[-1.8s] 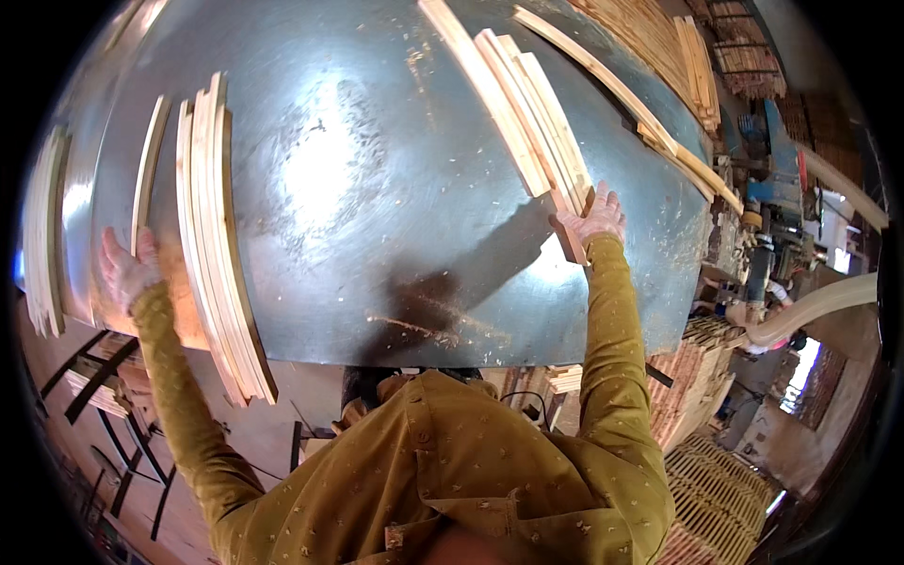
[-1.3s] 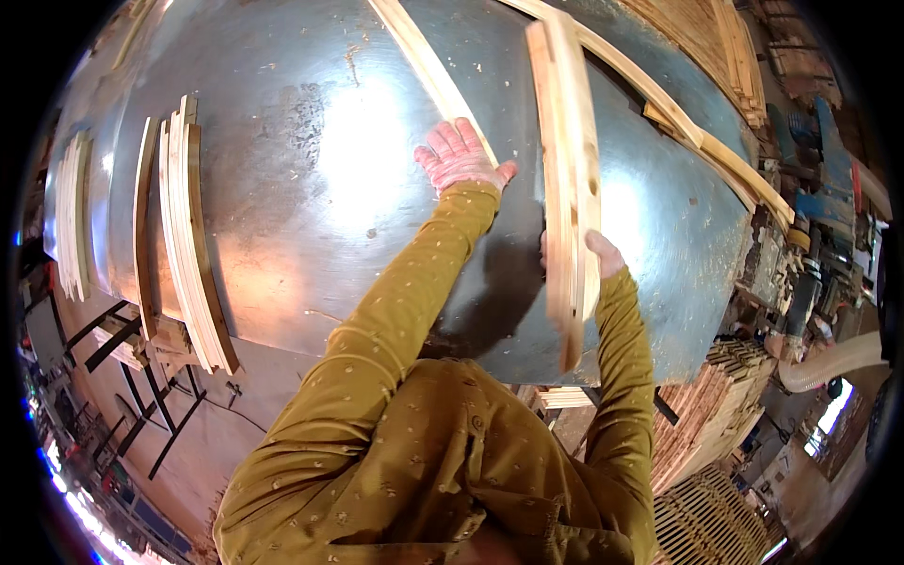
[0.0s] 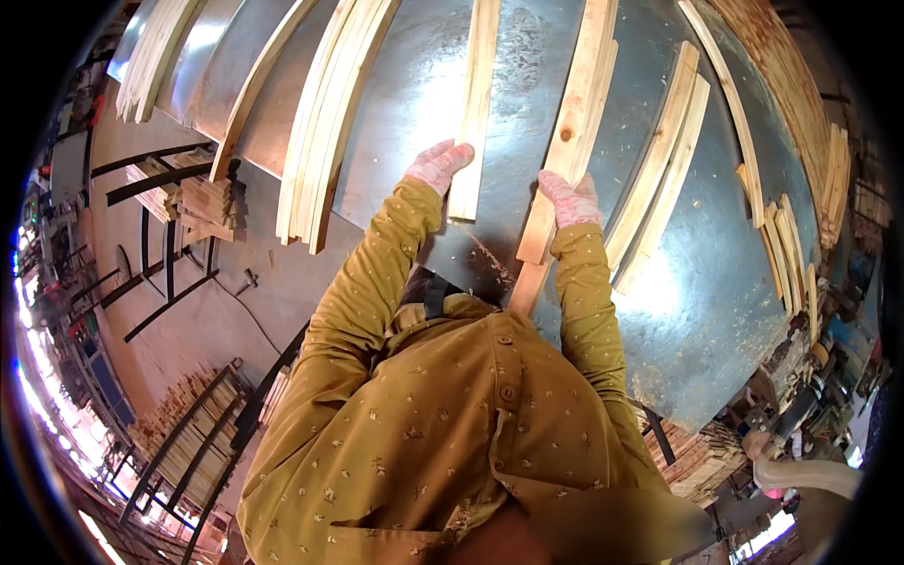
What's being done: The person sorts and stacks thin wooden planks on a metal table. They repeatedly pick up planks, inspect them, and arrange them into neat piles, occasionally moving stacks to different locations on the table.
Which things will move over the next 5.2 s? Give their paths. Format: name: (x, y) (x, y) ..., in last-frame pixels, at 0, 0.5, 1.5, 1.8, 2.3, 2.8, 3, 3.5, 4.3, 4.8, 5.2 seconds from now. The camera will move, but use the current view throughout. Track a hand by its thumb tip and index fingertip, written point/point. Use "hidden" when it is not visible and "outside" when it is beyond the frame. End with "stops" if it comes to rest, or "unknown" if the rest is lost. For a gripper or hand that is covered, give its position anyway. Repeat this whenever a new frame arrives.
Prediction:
curved wooden plank: (254, 82) (254, 82) (254, 82) (254, 82) (289, 52) (278, 44) (259, 60) (259, 60) (259, 60) hidden hidden
curved wooden plank: (477, 99) outside outside outside (289, 115) (284, 48) (267, 66) (267, 66) (267, 66) hidden hidden
small bunch of knotty planks: (572, 134) (561, 103) (532, 20) (524, 1) (524, 1) (524, 1) (539, 69) (571, 107) (537, 71) (360, 102) hidden
knotty wooden plank: hidden hidden hidden hidden hidden hidden hidden (529, 79) (309, 28) (284, 49) (271, 45)
pale wooden plank: (670, 184) (670, 184) (670, 184) (670, 184) (670, 184) (670, 184) (670, 184) (670, 184) (670, 184) (670, 184) (667, 165)
left hand: (471, 150)/(468, 146) (376, 106)/(377, 91) outside (334, 63)/(305, 23) (245, 135)/(243, 126) (248, 142)/(228, 120) (365, 135)/(352, 98) (513, 142)/(536, 138) (293, 144)/(273, 132) (247, 143)/(223, 117) (275, 109)/(250, 86)
right hand: (540, 175)/(560, 165) (530, 172)/(557, 149) (503, 69)/(542, 50) (445, 9)/outside (363, 6)/(342, 10) (427, 28)/outside (485, 178)/(549, 148) (522, 224)/(530, 200) (506, 161)/(538, 136) (347, 187)/(392, 165) (610, 215)/(667, 217)

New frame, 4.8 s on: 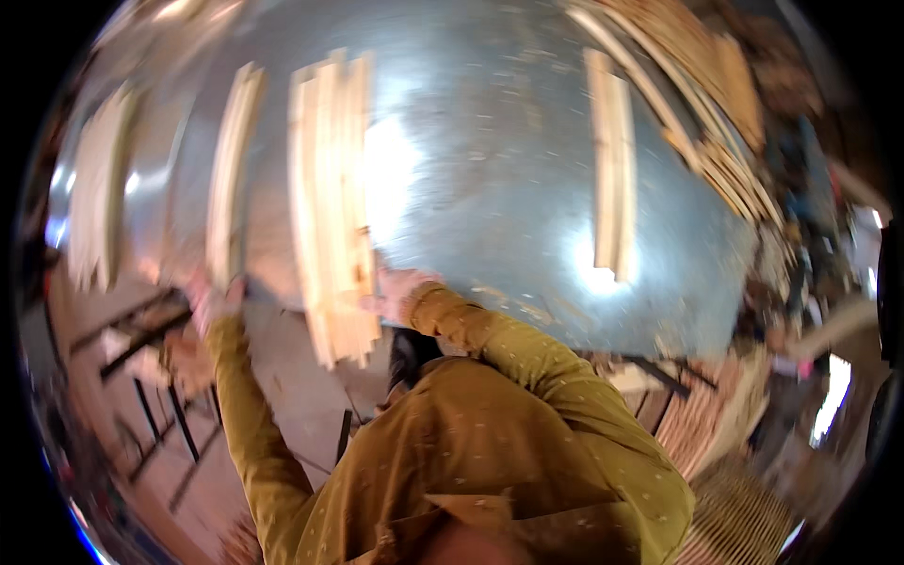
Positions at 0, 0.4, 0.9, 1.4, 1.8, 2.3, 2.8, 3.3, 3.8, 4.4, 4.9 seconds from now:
pale wooden plank: (605, 162) (594, 148) (522, 194) (350, 190) hidden hidden hidden hidden hidden hidden hidden
pale wooden plank: (624, 177) (612, 160) (559, 194) (409, 196) (341, 191) hidden hidden hidden hidden hidden hidden
narrow stack of planks: (230, 177) (226, 174) (226, 198) stops
loose bundle of planks: (727, 169) (727, 169) (727, 169) (727, 169) (727, 169) (727, 169) (727, 169) (715, 166) (649, 186) (599, 162) (603, 155)
knotty wooden plank: hidden hidden hidden hidden hidden hidden hidden hidden hidden (505, 156) (554, 197)
long curved plank: (643, 85) (643, 85) (643, 85) (643, 85) (643, 85) (643, 85) (643, 85) (710, 148) hidden hidden hidden
left hand: (235, 284)/(198, 265) (258, 242)/(224, 225) (547, 189)/(547, 195) (315, 251)/(307, 249) (274, 252)/(256, 247) (608, 144)/(602, 150) (726, 120)/(722, 103) (717, 175)/(710, 144) (635, 201)/(606, 174) (478, 129)/(465, 142) (497, 110)/(503, 78)
right hand: (367, 294)/(392, 259) (586, 223)/(627, 202) (564, 220)/(548, 212) (423, 306)/(427, 259) (476, 217)/(472, 185) (624, 159)/(621, 148) (725, 197)/(723, 214) (721, 164)/(730, 184) (669, 191)/(675, 168) (625, 186)/(645, 171) (560, 205)/(531, 194)

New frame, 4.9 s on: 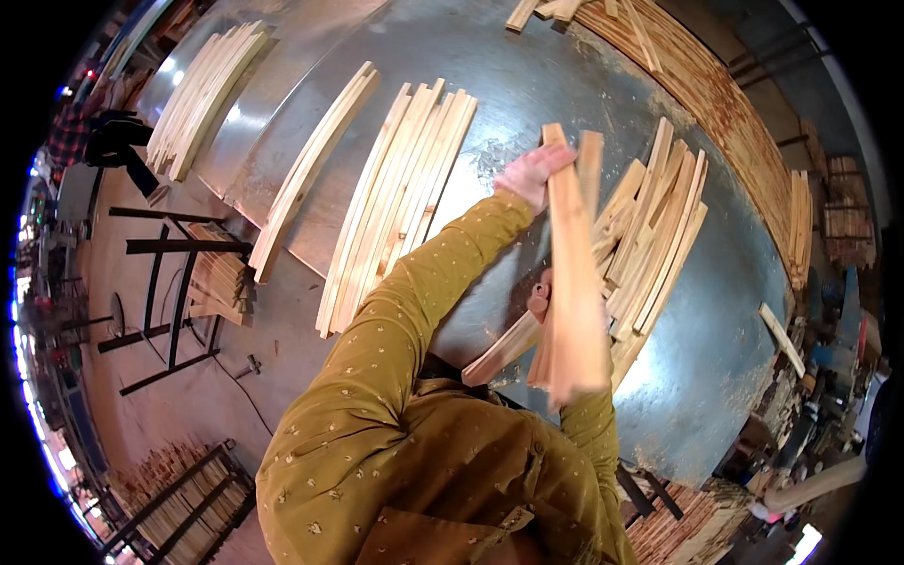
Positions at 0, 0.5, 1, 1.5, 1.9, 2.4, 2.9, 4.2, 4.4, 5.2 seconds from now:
narrow stack of planks: (308, 167) (308, 167) (294, 141) (308, 142) (304, 160) stops
loose bundle of planks: (647, 240) (647, 240) (647, 240) (647, 240) (647, 240) (647, 240) (664, 255) (667, 241) (681, 240) (692, 266)
knotty wooden plank: (576, 268) (428, 218) (428, 218) (428, 218) hidden hidden hidden hidden hidden hidden
pair of wooden planks: (585, 198) (566, 238) (312, 166) (316, 150) hidden hidden hidden hidden hidden hidden
thin wooden plank: hidden hidden (547, 311) (547, 311) (564, 240) (553, 55) hidden hidden hidden (545, 43)
small bunch of planks: hidden hidden hidden hidden hidden hidden (595, 220) (481, 234) (475, 219) (450, 221)
left hand: (558, 180)/(571, 152) (393, 177)/(359, 134) (266, 212)/(253, 201) (292, 214)/(260, 179) (543, 370)/(539, 333) (546, 52)/(505, 45) (563, 314)/(549, 261) (486, 295)/(459, 275) (471, 288)/(430, 250) (569, 300)/(553, 277)
right hand: (582, 280)/(562, 263) (535, 291)/(520, 263) (278, 216)/(314, 196) (481, 286)/(532, 270) (550, 311)/(556, 280) (571, 219)/(609, 203) (615, 274)/(633, 254) (593, 255)/(632, 241) (635, 280)/(652, 262) (577, 309)/(596, 287)

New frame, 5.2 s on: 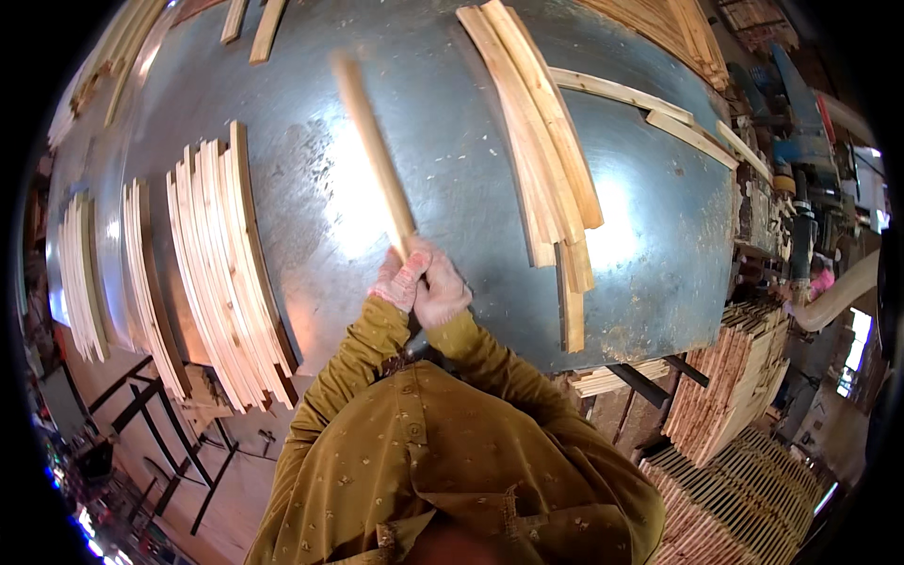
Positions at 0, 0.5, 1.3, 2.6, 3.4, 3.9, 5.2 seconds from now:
loose bundle of planks: (544, 141) (535, 138) (490, 190) (490, 190) (490, 190) (490, 190) hidden
thin wooden plank: (376, 155) outside outside outside hidden hidden hidden
small bunch of tan planks: hidden hidden (370, 185) (401, 178) (425, 188) (308, 228) (285, 254)
pale wooden plank: hidden hidden hidden (459, 143) (459, 143) (459, 143) (475, 165)
left hand: (413, 258)/(396, 238) (369, 42)/(351, 36) (402, 225)/(391, 219) (345, 148)/(329, 129) (373, 242)/(368, 239) (344, 285)/(328, 275) (442, 265)/(429, 254)
right hand: (422, 266)/(431, 230) (545, 200)/(576, 179) (416, 255)/(441, 214) (428, 264)/(408, 237) (467, 243)/(426, 229) (356, 288)/(373, 256) (493, 267)/(500, 245)

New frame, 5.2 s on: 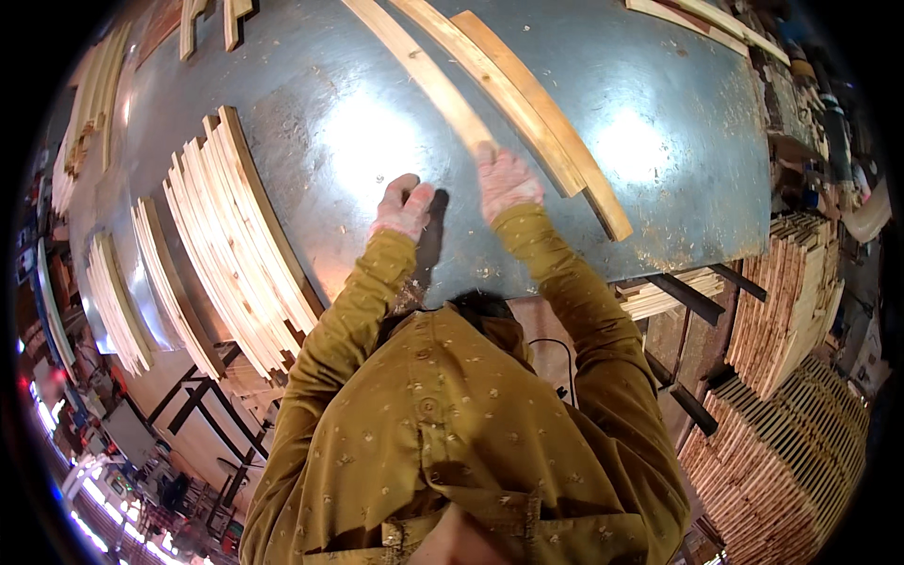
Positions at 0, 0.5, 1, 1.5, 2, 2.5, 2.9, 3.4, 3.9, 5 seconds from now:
wide stack of planks: (237, 247) (237, 247) (237, 247) (237, 247) (242, 248) (241, 244) (122, 141) (219, 216) (215, 243) (137, 329)
narrow stack of planks: (167, 290) (167, 290) (167, 290) (167, 290) (167, 290) (167, 290) (167, 290) (167, 290) (169, 260) (126, 368)
pale wooden plank: (427, 78) (374, 84) (271, 198) (273, 228) hidden hidden hidden hidden hidden hidden
tan wooden plank: (497, 88) (468, 76) (428, 109) (393, 109) (300, 201) hidden hidden hidden hidden hidden
orange-toned curved plank: (554, 120) (503, 89) (422, 175) (397, 163) (375, 146) stops
left hand: (426, 187)/(415, 181) (441, 181)/(390, 142) (328, 278)/(287, 265) (378, 240)/(356, 226) (219, 299)/(205, 307) (215, 222)/(211, 215) (42, 217)/(49, 188) (209, 251)/(199, 238) (203, 305)/(181, 314) (133, 389)/(132, 383)
right hand: (485, 178)/(489, 154) (514, 173)/(539, 129) (438, 148)/(416, 155) (403, 179)/(396, 164) (308, 252)/(320, 221) (265, 175)/(278, 145) (132, 74)/(146, 36) (267, 208)/(277, 155) (271, 232)/(275, 172) (160, 338)/(165, 292)

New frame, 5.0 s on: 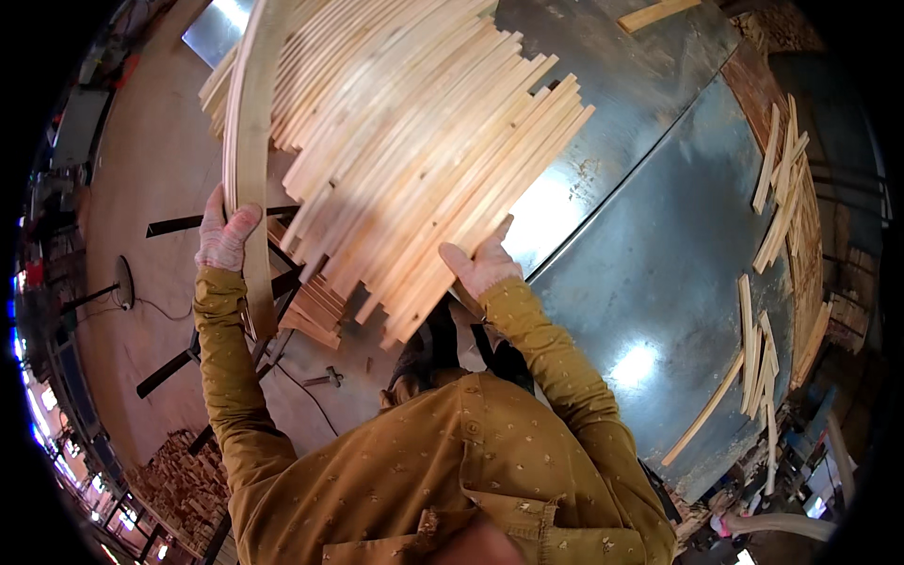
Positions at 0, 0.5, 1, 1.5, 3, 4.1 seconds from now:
wide stack of planks: (424, 177) (388, 94) (359, 42) stops
narrow stack of planks: (250, 134) (271, 100) (428, 79) (385, 99) stops
orange-toned curved plank: (706, 410) (706, 410) (706, 410) (685, 404) (693, 128) (704, 31)
left hand: (252, 207)/(239, 175) (269, 144)/(229, 122) (415, 125)/(381, 83) (650, 432)/(641, 415) (659, 191)/(654, 190) (680, 16)/outside
right hand: (444, 249)/(517, 224) (377, 163)/(425, 136) (679, 377)/(695, 378) (653, 434)/(659, 424) (757, 270)/(777, 278) (746, 201)/(762, 194)

